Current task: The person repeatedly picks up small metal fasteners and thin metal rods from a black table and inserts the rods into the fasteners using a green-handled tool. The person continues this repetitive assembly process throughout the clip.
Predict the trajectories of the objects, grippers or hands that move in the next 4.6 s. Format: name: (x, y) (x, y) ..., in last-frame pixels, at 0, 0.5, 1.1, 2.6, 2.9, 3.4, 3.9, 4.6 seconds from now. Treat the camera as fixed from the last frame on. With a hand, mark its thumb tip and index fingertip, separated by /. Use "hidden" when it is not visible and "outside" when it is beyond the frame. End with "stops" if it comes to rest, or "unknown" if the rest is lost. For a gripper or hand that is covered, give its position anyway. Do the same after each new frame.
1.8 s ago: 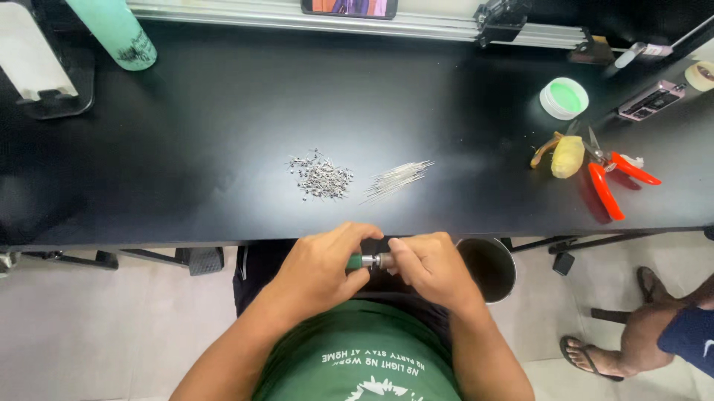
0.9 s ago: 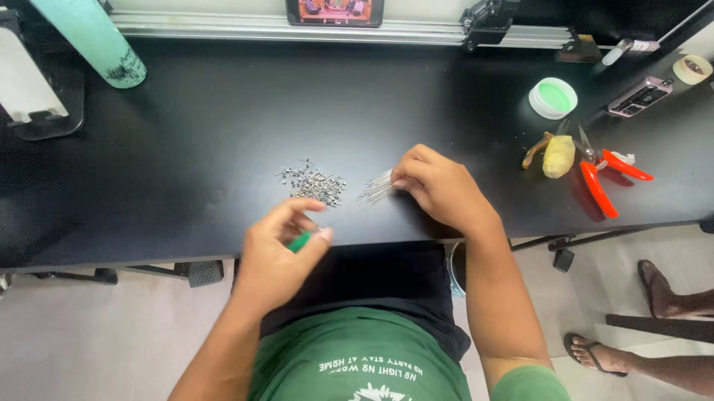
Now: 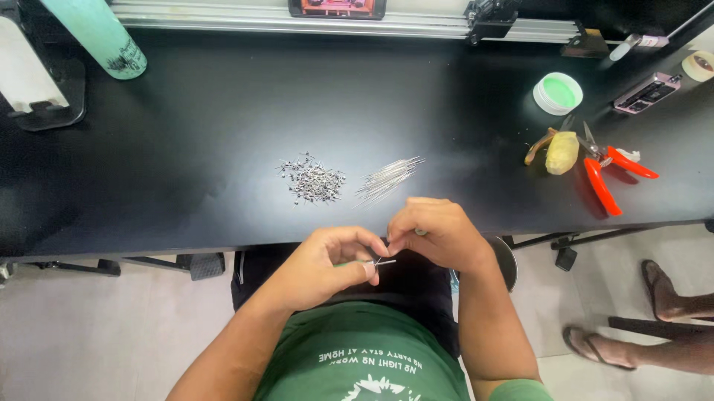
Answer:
green-handled tool with thin metal pin: (359, 266) (346, 251) (351, 261) (349, 261) (313, 218) (282, 201) (350, 251) (348, 266)
green-handled tool with metal sleeve tip: (404, 236) (399, 244) (384, 259) (380, 259) (437, 178) hidden hidden (411, 236)
thin metal rod: (378, 260) (374, 251) (369, 241) hidden hidden hidden hidden hidden
left hand: (370, 269)/(386, 254) (363, 260)/(363, 237) (363, 269)/(358, 243) (353, 266)/(367, 222) (332, 219)/(325, 175) (313, 197)/(290, 169) (363, 249)/(371, 229) (365, 273)/(373, 250)
right hand: (384, 244)/(389, 243) (399, 252)/(394, 239) (393, 246)/(400, 265) (386, 252)/(375, 256) (425, 188)/(413, 165) (401, 185)/(403, 185) (414, 202)/(411, 205) (409, 246)/(393, 220)

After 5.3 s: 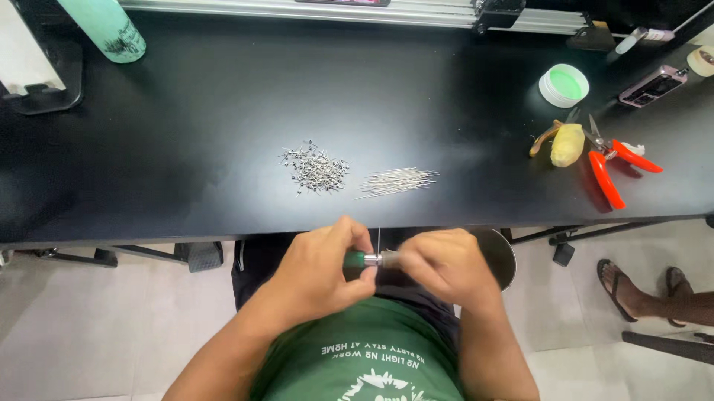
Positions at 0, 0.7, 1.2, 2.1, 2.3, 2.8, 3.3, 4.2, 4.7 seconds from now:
green-handled tool with thin metal pin: (358, 261) (359, 255) (359, 257) (289, 197) (317, 232) (354, 262) (347, 248) (362, 255) (360, 258)
green-handled tool with metal sleeve tip: (390, 260) (385, 252) (388, 256) hidden hidden hidden (406, 238) (389, 252) (392, 256)
thin metal rod: (378, 242) (370, 265) (370, 262) hidden hidden hidden hidden hidden hidden
thin metal rod: hidden hidden hidden hidden hidden (381, 254) (377, 258) (371, 265) (375, 267)
left hand: (370, 270)/(368, 245) (355, 255)/(365, 253) (357, 257)/(369, 252) (324, 190)/(306, 164) (346, 230)/(350, 204) (370, 268)/(387, 250) (365, 258)/(365, 233) (359, 256)/(366, 252) (363, 261)/(378, 251)
right hand: (404, 250)/(401, 262) (393, 246)/(387, 242) (386, 262)/(382, 257) (406, 183)/(404, 180) (409, 176)/(409, 180) (394, 233)/(396, 239) (404, 247)/(396, 227) (388, 268)/(385, 244) (387, 263)/(384, 253)

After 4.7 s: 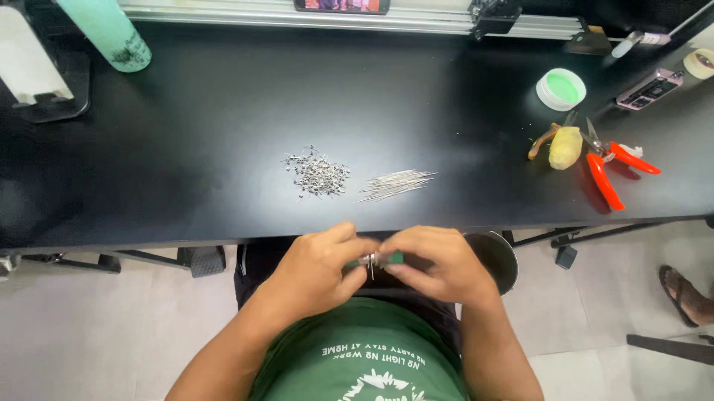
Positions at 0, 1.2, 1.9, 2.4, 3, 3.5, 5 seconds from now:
green-handled tool with thin metal pin: (358, 261) (283, 191) (345, 255) (352, 268) (344, 255) (358, 260) (346, 245)
green-handled tool with metal sleeve tip: (389, 258) hidden (442, 188) (421, 213) (394, 247) (388, 259) (416, 228)
thin metal rod: hidden hidden hidden (379, 261) (359, 223) (371, 249) hidden
left hand: (361, 263)/(375, 253) (307, 189)/(289, 164) (365, 256)/(377, 240) (369, 275)/(386, 259) (363, 263)/(364, 242) (364, 268)/(376, 234) (358, 264)/(363, 197)
right hand: (384, 264)/(381, 255) (421, 194)/(414, 179) (410, 184)/(416, 190) (388, 241)/(389, 244) (395, 255)/(394, 250) (395, 233)/(408, 274) (409, 239)/(401, 211)

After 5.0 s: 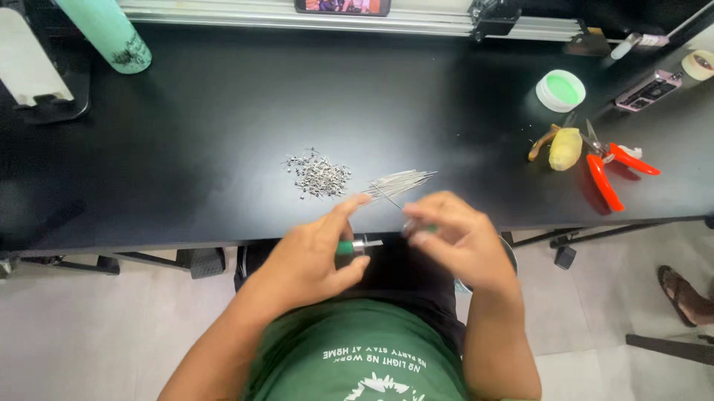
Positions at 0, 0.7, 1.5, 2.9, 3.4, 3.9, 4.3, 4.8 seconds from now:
green-handled tool with thin metal pin: (348, 246) (334, 246) (353, 258) (369, 258) (366, 259) (351, 251) (292, 202) (340, 245)
green-handled tool with metal sleeve tip: (418, 228) (417, 225) (415, 220) (394, 255) (391, 258) (407, 238) stops
left hand: (360, 265)/(365, 198) (355, 246)/(362, 223) (367, 264)/(379, 243) (367, 255)/(384, 248) (360, 262)/(368, 258) (365, 271)/(367, 202) (317, 198)/(293, 164) (365, 243)/(371, 226)
right hand: (411, 240)/(403, 212) (409, 176)/(409, 180) (412, 234)/(396, 208) (409, 229)/(411, 270) (392, 261)/(386, 255) (407, 249)/(395, 230) (398, 197)/(398, 190) (404, 178)/(403, 182)

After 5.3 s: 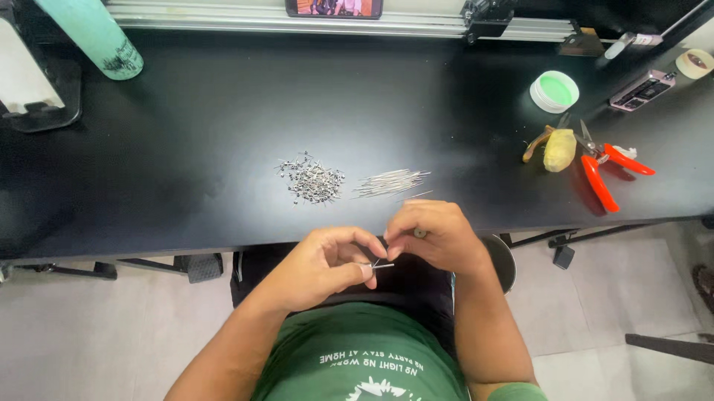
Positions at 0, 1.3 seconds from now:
green-handled tool with metal sleeve tip: (404, 236) (390, 262)
right hand: (383, 250)/(387, 241) (398, 237)/(404, 277)

